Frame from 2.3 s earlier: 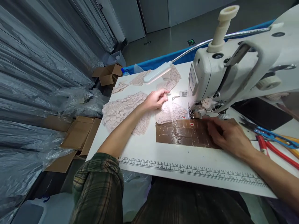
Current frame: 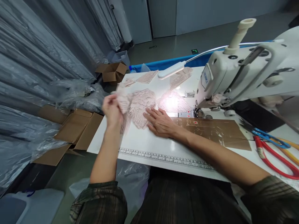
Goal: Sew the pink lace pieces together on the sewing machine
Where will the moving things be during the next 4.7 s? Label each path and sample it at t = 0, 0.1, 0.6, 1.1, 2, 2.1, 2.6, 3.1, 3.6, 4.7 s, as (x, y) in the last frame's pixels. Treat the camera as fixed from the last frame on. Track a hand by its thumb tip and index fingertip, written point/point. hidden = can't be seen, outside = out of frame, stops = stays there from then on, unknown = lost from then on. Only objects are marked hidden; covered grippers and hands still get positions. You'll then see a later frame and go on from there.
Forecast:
pink lace piece: (122, 103) (103, 101) (91, 110) (184, 154) (200, 134) (202, 134) (191, 136) (183, 134) stops
left hand: (117, 97)/(117, 100) (106, 94)/(107, 99) (130, 110)/(130, 103) (183, 140)/(182, 124) (181, 118)/(183, 111) (188, 130)/(189, 122) (189, 119)/(187, 118) (186, 125)/(180, 115) (184, 126)/(179, 115) (184, 129)/(179, 117)
right hand: (147, 125)/(144, 115) (147, 125)/(144, 115) (150, 128)/(149, 106) (212, 183)/(217, 180) (215, 126)/(217, 123) (215, 125)/(215, 122) (201, 116)/(198, 118) (203, 132)/(193, 124) (202, 141)/(192, 134) (197, 130)/(190, 121)

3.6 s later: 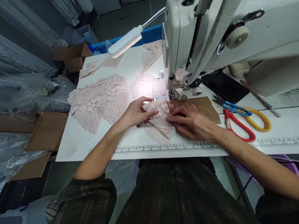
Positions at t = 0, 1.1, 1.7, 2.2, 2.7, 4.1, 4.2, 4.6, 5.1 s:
pink lace piece: (158, 121) (158, 122) (158, 123) (158, 123) (158, 124) (160, 127) (161, 127) (162, 121) (162, 121)
left hand: (158, 113)/(153, 102) (158, 117)/(154, 104) (155, 116)/(153, 102) (157, 117)/(152, 102) (158, 117)/(152, 101) (165, 119)/(168, 110) (165, 117)/(168, 108) (166, 110)/(170, 102) (166, 111)/(170, 101)
right hand: (176, 125)/(167, 120) (172, 115)/(165, 106) (173, 114)/(165, 107) (182, 109)/(172, 104) (178, 124)/(167, 119) (179, 123)/(167, 118) (178, 122)/(167, 116) (178, 115)/(167, 110) (178, 115)/(168, 110)

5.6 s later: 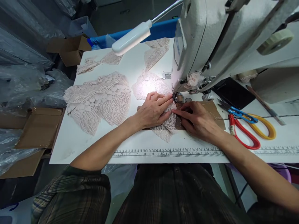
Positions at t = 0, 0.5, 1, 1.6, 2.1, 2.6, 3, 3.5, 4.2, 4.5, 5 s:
pink lace piece: (166, 124) (168, 126) (168, 124) (169, 120) (169, 116) (168, 109) (166, 105) (166, 103) stops
left hand: (170, 113)/(174, 103) (172, 113)/(173, 108) (172, 117)/(174, 109) (173, 114)/(173, 103) (173, 108)/(174, 98) (169, 102)/(171, 94) (170, 125)/(172, 120) (170, 118)/(169, 119) (170, 119)/(174, 120) (169, 115)/(168, 116) (170, 123)/(166, 120)
right hand: (183, 119)/(172, 112) (182, 119)/(173, 112) (182, 118)/(174, 111) (182, 117)/(173, 110) (180, 113)/(173, 108) (190, 110)/(184, 102) (188, 119)/(179, 116) (180, 121)/(175, 115) (184, 121)/(174, 119) (184, 120)/(176, 118) (178, 120)/(178, 122)

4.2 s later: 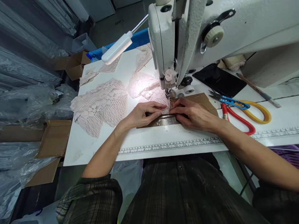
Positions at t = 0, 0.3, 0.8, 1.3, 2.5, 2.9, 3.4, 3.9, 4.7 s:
pink lace piece: (159, 100) (159, 99) (158, 100) (158, 101) (159, 101) (159, 102) (158, 98) (158, 97) (156, 93)
left hand: (162, 115)/(167, 115) (161, 111)/(161, 113) (164, 118)/(160, 116) (164, 116)/(163, 115) (163, 117)/(166, 119) (164, 119)/(166, 120) (163, 124)/(166, 121) (163, 123)/(167, 117) (164, 118)/(168, 108)
right hand: (178, 116)/(168, 115) (177, 115)/(170, 113) (171, 116)/(172, 117) (174, 116)/(170, 117) (178, 107)/(168, 103) (178, 109)/(168, 109) (178, 111)/(168, 109) (175, 108)/(168, 105) (174, 107)/(168, 101)

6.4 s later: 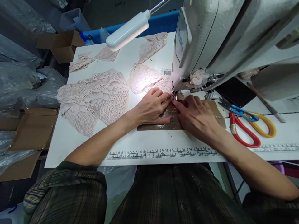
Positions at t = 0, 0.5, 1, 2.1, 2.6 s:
pink lace piece: (162, 86) (162, 85) (162, 84) (162, 83) (159, 80)
left hand: (172, 118)/(172, 102) (172, 113)/(172, 100) (169, 107)/(173, 102) (169, 108)/(172, 100) (171, 108)/(173, 95)
right hand: (183, 112)/(176, 104) (187, 107)/(186, 103) unknown

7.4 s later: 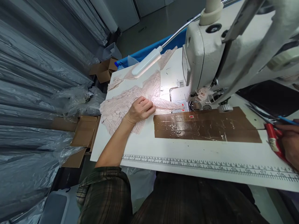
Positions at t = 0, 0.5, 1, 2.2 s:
pink lace piece: (164, 104) (174, 104) hidden (171, 119)
red-handled scissors: (275, 140) (275, 140) (274, 141) (214, 127)
blue thread snips: (286, 120) (276, 120) outside outside
left hand: (152, 106)/(151, 112) (164, 101)/(172, 95) unknown

